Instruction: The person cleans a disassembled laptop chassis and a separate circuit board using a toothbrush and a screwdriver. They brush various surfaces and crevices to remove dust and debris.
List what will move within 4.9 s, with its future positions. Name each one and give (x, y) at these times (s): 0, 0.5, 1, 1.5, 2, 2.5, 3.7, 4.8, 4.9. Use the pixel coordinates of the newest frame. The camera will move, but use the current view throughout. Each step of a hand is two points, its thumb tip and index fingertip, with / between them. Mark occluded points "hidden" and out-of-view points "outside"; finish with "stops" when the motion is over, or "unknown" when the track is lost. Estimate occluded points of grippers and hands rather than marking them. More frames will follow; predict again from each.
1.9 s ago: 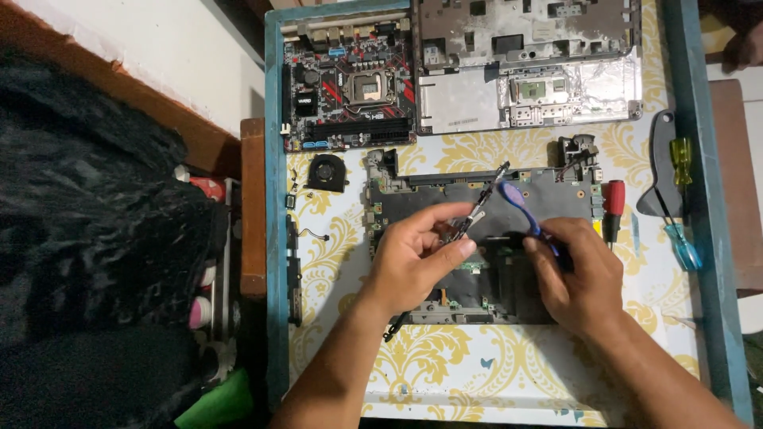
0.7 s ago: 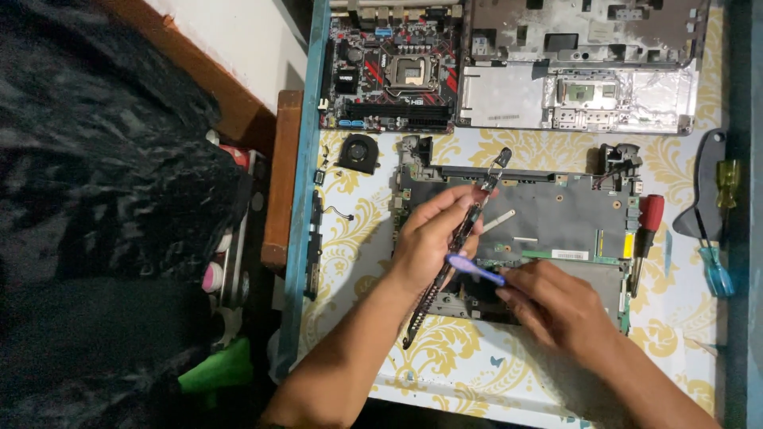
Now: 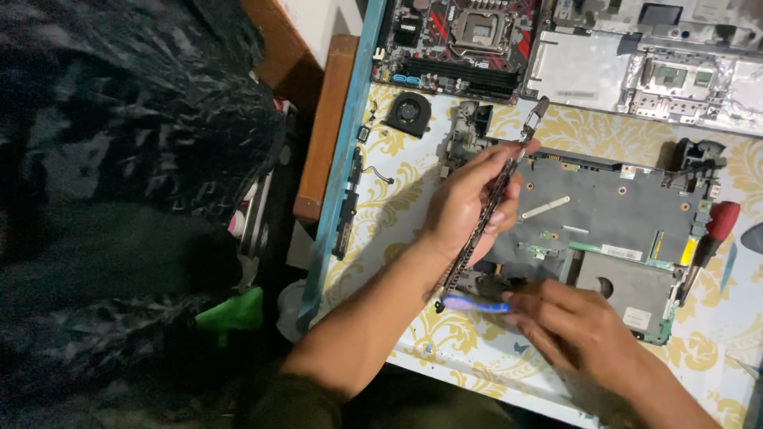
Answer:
blue and purple toothbrush: (505, 307) (510, 301) (554, 259) (572, 252) (510, 302) (517, 294) (578, 252) (570, 253) (576, 246)
long thin black plastic strip: (491, 205) (487, 207) (517, 218) (519, 217) (504, 204) (506, 204) (525, 213) stops
left hand: (507, 158)/(538, 146) (502, 150)/(522, 136) (520, 165)/(562, 165) (537, 183)/(559, 156) (519, 167)/(537, 145) (519, 167)/(535, 146) (542, 181)/(562, 162) (537, 182)/(554, 162) (538, 184)/(556, 163)
right hand: (519, 323)/(510, 306) (514, 317)/(511, 296) (556, 274)/(564, 258) (565, 269)/(576, 260) (522, 312)/(516, 291) (529, 304)/(527, 285) (579, 264)/(586, 248) (569, 269)/(574, 251) (575, 265)/(581, 247)

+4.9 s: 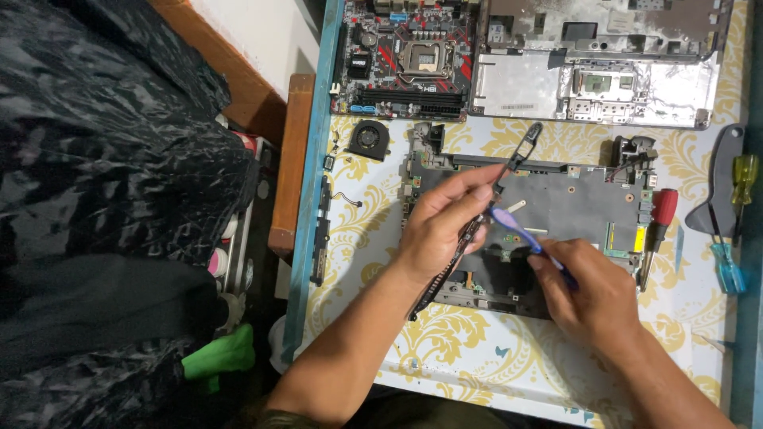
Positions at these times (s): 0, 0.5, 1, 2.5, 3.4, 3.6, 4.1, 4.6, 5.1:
blue and purple toothbrush: (535, 247) (545, 241) (539, 246) (523, 262) (472, 299) (544, 254) (564, 230) (592, 212) (564, 226)
long thin black plastic strip: (477, 220) (486, 229) (497, 225) (482, 227) (426, 194) (437, 214) (479, 233) (445, 217) (369, 234)
left hand: (487, 193)/(503, 172) (498, 200)/(514, 180) (504, 202)/(514, 176) (496, 202)/(508, 176) (424, 165)/(434, 138) (443, 176)/(458, 150) (489, 205)/(509, 173) (460, 189)/(464, 155) (375, 214)/(377, 199)
right hand: (537, 264)/(540, 247) (545, 259)/(550, 245) (543, 275)/(534, 270) (526, 281)/(530, 264) (496, 332)/(480, 303) (555, 285)/(555, 260) (585, 255)/(579, 236) (605, 245)/(606, 219) (579, 251)/(580, 231)

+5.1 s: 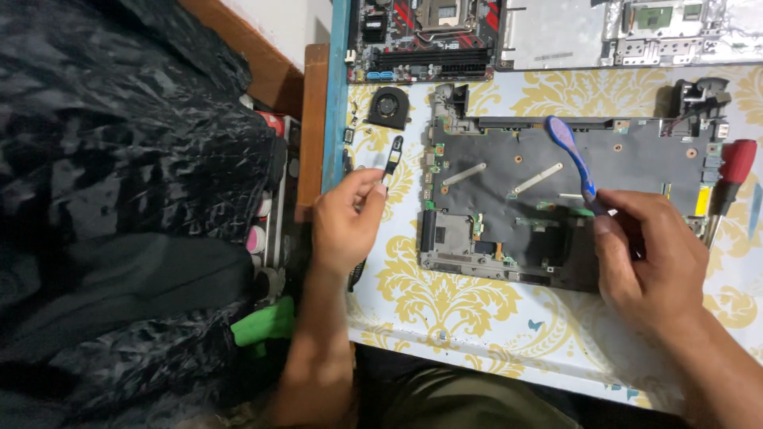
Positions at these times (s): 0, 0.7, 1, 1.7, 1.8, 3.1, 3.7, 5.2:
blue and purple toothbrush: (589, 191) (585, 190) (583, 191) (579, 194) (580, 194) (696, 187) (730, 181) outside
long thin black plastic strip: (374, 209) (382, 212) (373, 209) (361, 209) (362, 208) (405, 160) stops
left hand: (380, 188)/(383, 172) (387, 216)/(382, 199) (383, 215)/(375, 199) (367, 210)/(355, 195) (366, 209)/(352, 192) (478, 213)/(486, 173) (471, 202)/(489, 160) (467, 169)/(465, 160)
right hand: (607, 218)/(608, 195) (601, 218)/(610, 195) (598, 219)/(607, 194) (598, 220)/(603, 196) (599, 221)/(605, 197) (702, 217)/(713, 198) (732, 207)/(742, 191) (748, 218)/outside

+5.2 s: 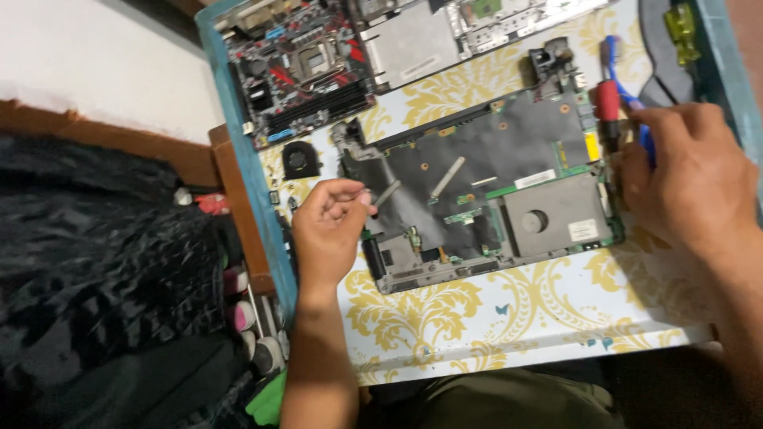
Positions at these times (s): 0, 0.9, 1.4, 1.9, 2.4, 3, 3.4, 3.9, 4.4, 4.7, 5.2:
laptop motherboard covered in black film: (472, 173) (472, 173) (474, 167) (471, 165) (458, 169) (454, 171) (456, 178) (455, 175) (458, 173) (463, 175) (423, 182)
left hand: (366, 197)/(362, 188) (354, 201)/(353, 207) (353, 199)/(352, 215) (355, 189)/(357, 167) (337, 197)/(339, 200) (339, 202)/(341, 205) (346, 204)/(355, 198) (348, 201)/(358, 201) (351, 197)/(358, 212) (351, 202)/(356, 188) (299, 211)/(317, 186)
right hand: (634, 148)/(639, 106) (631, 137)/(637, 111) (632, 136)/(637, 114) (626, 141)/(637, 103) (624, 141)/(635, 102) (605, 179)/(608, 172) (604, 188)/(611, 183) (599, 182)/(615, 181) (600, 179)/(614, 181) (618, 174)/(631, 182) (639, 147)/(639, 122)

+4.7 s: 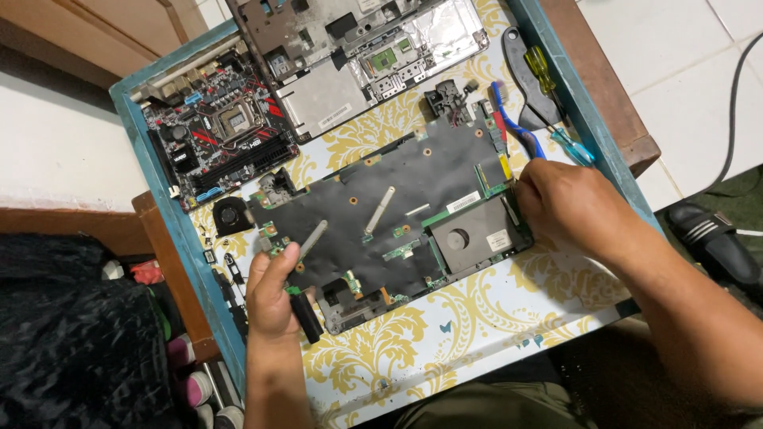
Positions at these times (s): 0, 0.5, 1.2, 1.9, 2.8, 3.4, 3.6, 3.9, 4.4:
blue and purple toothbrush: (515, 127) (523, 133) (527, 131) (469, 178) (463, 162) (457, 159) (459, 157) (460, 164) (417, 272)
laptop motherboard covered in black film: (398, 205) (360, 218) (360, 201) (377, 164) (388, 190) stops
left hand: (292, 248)/(296, 234) (241, 264)/(257, 238) (254, 254)/(255, 277) (288, 232)/(291, 219) (312, 239)/(288, 263) (337, 273)/(299, 265) (338, 281)/(309, 261) (325, 261)/(320, 254) (338, 239)/(322, 237)
right hand: (523, 187)/(535, 192) (532, 163)/(527, 143) (543, 164)/(536, 142) (490, 193)/(475, 178) (491, 183)/(477, 164) (486, 180)/(473, 163) (487, 179)/(476, 163) (483, 182)/(474, 165) (441, 275)/(430, 259)

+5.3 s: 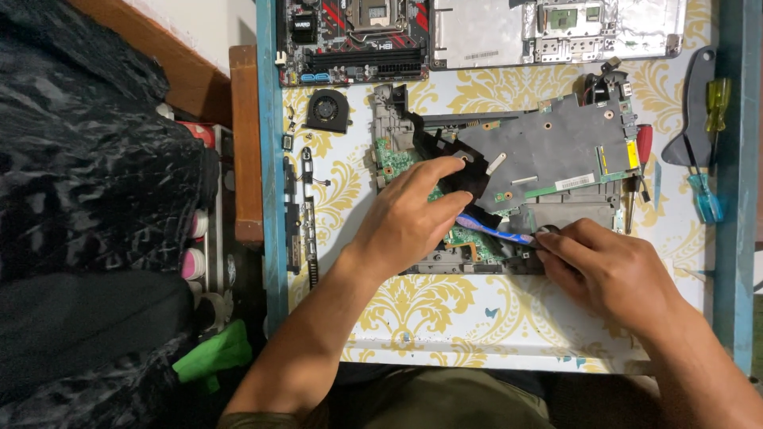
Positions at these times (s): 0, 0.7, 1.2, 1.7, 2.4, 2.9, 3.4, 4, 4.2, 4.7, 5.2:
blue and purple toothbrush: (525, 240) (525, 253) (545, 268) (517, 252) (530, 248) (496, 207) (521, 186) (491, 218) (495, 210) (470, 176) (479, 183)
laptop motherboard covered in black film: (510, 174) (501, 173) (501, 171) (499, 170) (492, 171) (480, 168) (483, 174) (488, 176) (488, 175) (489, 167) (490, 166)
left hand: (457, 204)/(466, 195) (447, 197)/(461, 192) (445, 197)/(463, 187) (442, 198)/(461, 187) (433, 207)/(461, 191) (464, 252)/(462, 256) (469, 253)/(481, 249) (488, 273)/(508, 237) (490, 266)/(510, 237) (492, 267)/(513, 239) (491, 262)/(505, 246)
right hand: (546, 254)/(541, 238) (555, 276)/(551, 256) (577, 296)/(573, 275) (547, 285)/(539, 269) (566, 276)/(556, 257) (530, 234)/(523, 217) (546, 214)/(541, 197) (528, 239)/(514, 223) (530, 232)/(517, 219) (499, 206)/(507, 204) (518, 215)/(516, 209)

